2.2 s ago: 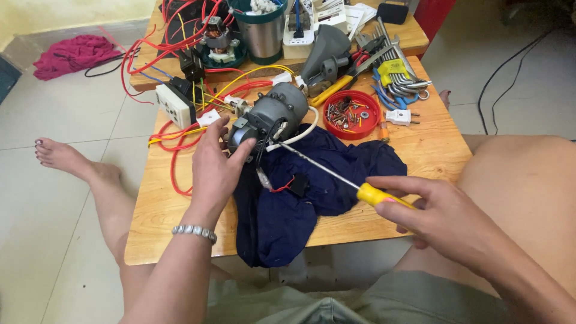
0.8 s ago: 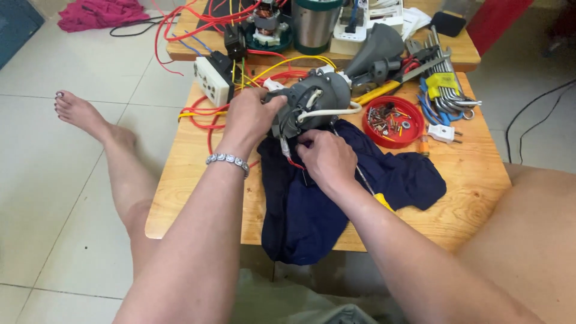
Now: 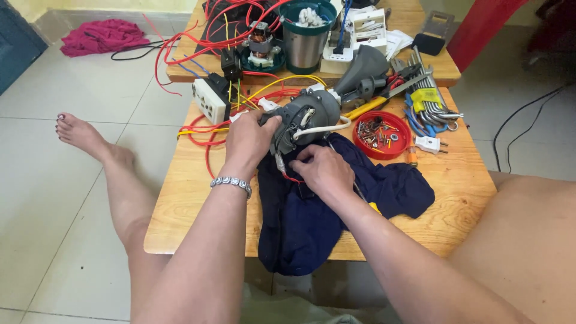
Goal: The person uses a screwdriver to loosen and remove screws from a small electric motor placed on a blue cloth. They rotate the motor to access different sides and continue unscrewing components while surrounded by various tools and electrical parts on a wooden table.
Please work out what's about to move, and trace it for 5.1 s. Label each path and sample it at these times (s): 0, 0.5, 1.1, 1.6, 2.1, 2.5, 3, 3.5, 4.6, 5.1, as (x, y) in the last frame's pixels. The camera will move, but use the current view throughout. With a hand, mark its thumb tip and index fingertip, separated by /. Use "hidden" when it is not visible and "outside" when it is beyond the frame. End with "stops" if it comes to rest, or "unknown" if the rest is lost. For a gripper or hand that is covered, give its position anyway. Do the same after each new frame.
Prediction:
grey electric motor: (304, 119) (306, 114) (307, 118) (303, 133) (312, 130) (326, 133) (307, 136) (305, 132) (323, 127) (307, 132)
black and white socket block with yellow cord: hidden hidden hidden hidden hidden hidden hidden hidden (182, 118) (190, 131)
left hand: (276, 117)/(270, 120) (279, 121)/(268, 125) (281, 122)/(269, 126) (284, 119)/(275, 128) (287, 137)/(273, 139) (278, 161)/(273, 142) (245, 145)/(241, 135) (239, 133)/(227, 122) (320, 79)/(328, 70) (229, 123)/(211, 97)
right hand: (301, 167)/(299, 162) (363, 154)/(361, 145) (341, 120)/(338, 133) (316, 73)/(312, 79) (352, 134)/(350, 131) (298, 147)/(296, 141) (313, 144)/(309, 145) (316, 144)/(310, 147) (324, 150)/(319, 155) (321, 145)/(316, 151)

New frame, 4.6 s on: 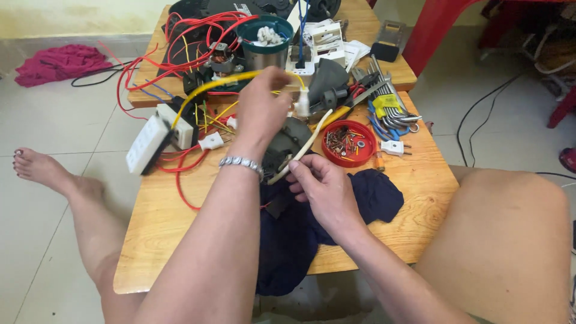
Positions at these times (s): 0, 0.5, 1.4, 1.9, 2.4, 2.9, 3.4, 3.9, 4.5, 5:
grey electric motor: (290, 144) (275, 149) (277, 148) (278, 154) (278, 154) (278, 154) (298, 145) (298, 143) (304, 131) (289, 151)
yellow and red screwdriver: hidden hidden hidden hidden hidden hidden (349, 216) (377, 253) (379, 228) (372, 220)
black and white socket block with yellow cord: (148, 145) (158, 158) (174, 180) (190, 176) (220, 136) (220, 149) stops
left hand: (285, 96)/(293, 87) (201, 144)/(180, 120) (235, 126)/(235, 111) (208, 182)/(188, 162) (232, 140)/(202, 131) (250, 161)/(224, 140) (306, 175)/(276, 116) (305, 162)/(273, 128) (298, 104)/(282, 119) (252, 142)/(286, 158)
right hand: (294, 165)/(290, 170) (291, 161)/(287, 167) (271, 158)/(268, 155) (290, 188)/(286, 162) (296, 192)/(288, 174) (308, 187)/(302, 174) (335, 213)/(341, 202) (343, 214)/(342, 209) (355, 191)/(347, 187) (355, 186)/(346, 182)

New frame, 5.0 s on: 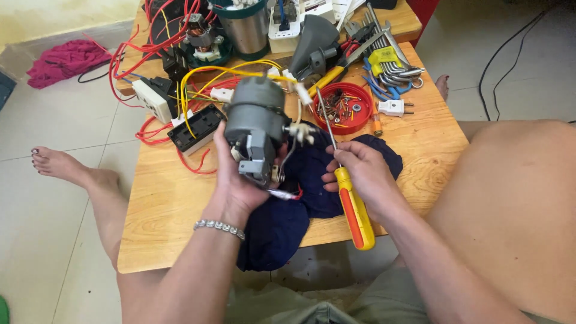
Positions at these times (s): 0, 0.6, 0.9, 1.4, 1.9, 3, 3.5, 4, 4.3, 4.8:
grey electric motor: (256, 121) (239, 132) (242, 133) (253, 133) (248, 136) (273, 127) (273, 127) (250, 129) (239, 131) (239, 130)
yellow and red screwdriver: (347, 186) (331, 192) (324, 189) (312, 190) (321, 188) (312, 172) (314, 176) (313, 185) stops
left hand: (219, 116)/(263, 130) (213, 140)/(254, 140) (212, 137)/(258, 142) (222, 132)/(266, 149) (214, 135)/(263, 145) (170, 130)/(231, 149) (233, 130)/(244, 141) (267, 156)/(239, 145) (234, 151)/(223, 138) (219, 149)/(219, 139)
right hand: (337, 151)/(329, 149) (329, 156)/(322, 153) (323, 137)/(316, 145) (312, 132)/(312, 156) (332, 116)/(320, 150) (319, 125)/(317, 138) (319, 127)/(316, 140) (313, 124)/(306, 139) (309, 130)/(301, 136) (307, 131)/(300, 136)

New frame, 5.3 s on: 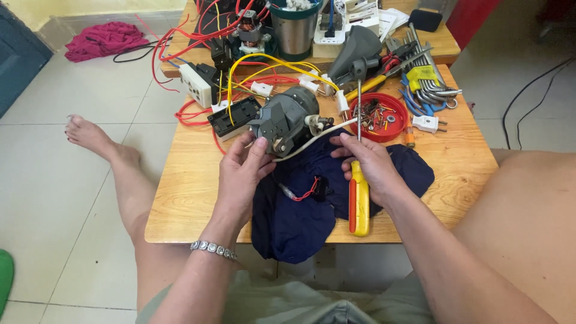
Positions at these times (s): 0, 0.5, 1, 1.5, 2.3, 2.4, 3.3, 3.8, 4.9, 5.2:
grey electric motor: (286, 120) (285, 120) (291, 124) (298, 132) (285, 131) (285, 130) (297, 126) (298, 127) stops
yellow and red screwdriver: (359, 180) (356, 181) (356, 185) (357, 186) (342, 182) (346, 186) stops
small orange tester screwdriver: (409, 137) (409, 137) (409, 137) (409, 137) (409, 137) (409, 137) (416, 127) (420, 122) (350, 126) (349, 125)
left hand: (262, 139)/(261, 133) (269, 142)/(261, 135) (317, 163)/(294, 156) (324, 189)/(304, 183) (317, 176)/(298, 177) (318, 177)/(298, 176) (331, 180)/(311, 177) stops
right hand: (343, 136)/(335, 139) (340, 138)/(334, 140) (340, 141)/(336, 143) (342, 152)/(339, 152) (335, 153)/(336, 151) (326, 157)/(330, 163) (408, 129)/(421, 135) (432, 132)/(441, 138) (347, 129)/(350, 122) (344, 127)/(349, 120)

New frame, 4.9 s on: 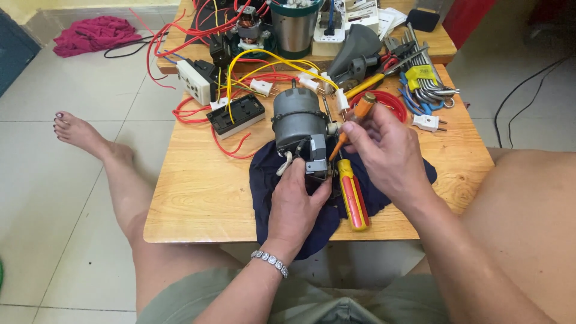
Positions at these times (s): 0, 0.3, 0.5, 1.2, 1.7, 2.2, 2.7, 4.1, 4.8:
grey electric motor: (300, 126) (300, 126) (301, 126) (301, 124) (300, 123) (306, 127) (319, 107) stops
small orange tester screwdriver: (353, 121) (352, 120) (350, 121) (340, 121) (340, 124) (345, 130) (354, 122) (349, 128) (349, 128)
left hand: (331, 177)/(311, 176) (332, 178)/(311, 176) (331, 177)/(312, 176) (331, 178)/(312, 177) (331, 178)/(311, 178) (335, 190)/(305, 173) (359, 132)/(361, 110) (353, 133)/(356, 117) (361, 132)/(345, 124)
right hand: (349, 125)/(352, 118) (347, 122)/(351, 116) (343, 125)/(348, 119) (333, 139)/(341, 136) (332, 147)/(339, 139) (335, 153)/(341, 145) (341, 152)/(347, 150) (339, 154)/(343, 153) (338, 154)/(340, 158)

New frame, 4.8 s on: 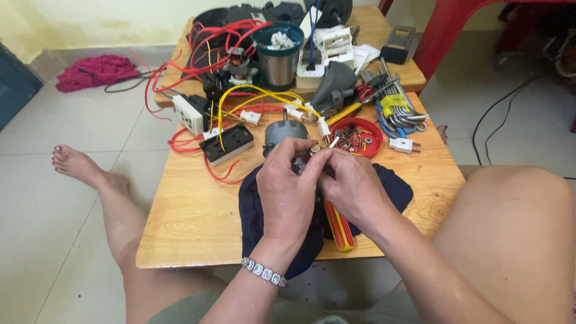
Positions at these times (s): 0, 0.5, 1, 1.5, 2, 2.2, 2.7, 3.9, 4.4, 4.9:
grey electric motor: (285, 137) (285, 137) (285, 137) (285, 137) (285, 137) (285, 137) (285, 137) (285, 137) (285, 137) (279, 153)
small orange tester screwdriver: (316, 149) (320, 141) (321, 144) (324, 142) (321, 141) (323, 144) (321, 144) (368, 164) (370, 178) (369, 179)
left hand: (330, 152)/(316, 146) (329, 152)/(319, 138) (331, 153)/(323, 139) (330, 151)/(328, 135) (335, 148)/(319, 139) (332, 151)/(328, 136) (337, 152)/(323, 141) (319, 199)/(318, 185) (290, 193)/(274, 183) (283, 187)/(278, 184)
right hand: (315, 172)/(317, 176) (315, 165)/(317, 169) (320, 171)/(323, 170) (318, 168)/(322, 168) (319, 167)/(322, 167) (318, 169)/(323, 169) (319, 166)/(324, 174) (367, 153)/(369, 147) (362, 171)/(374, 169) (362, 169)/(374, 169)

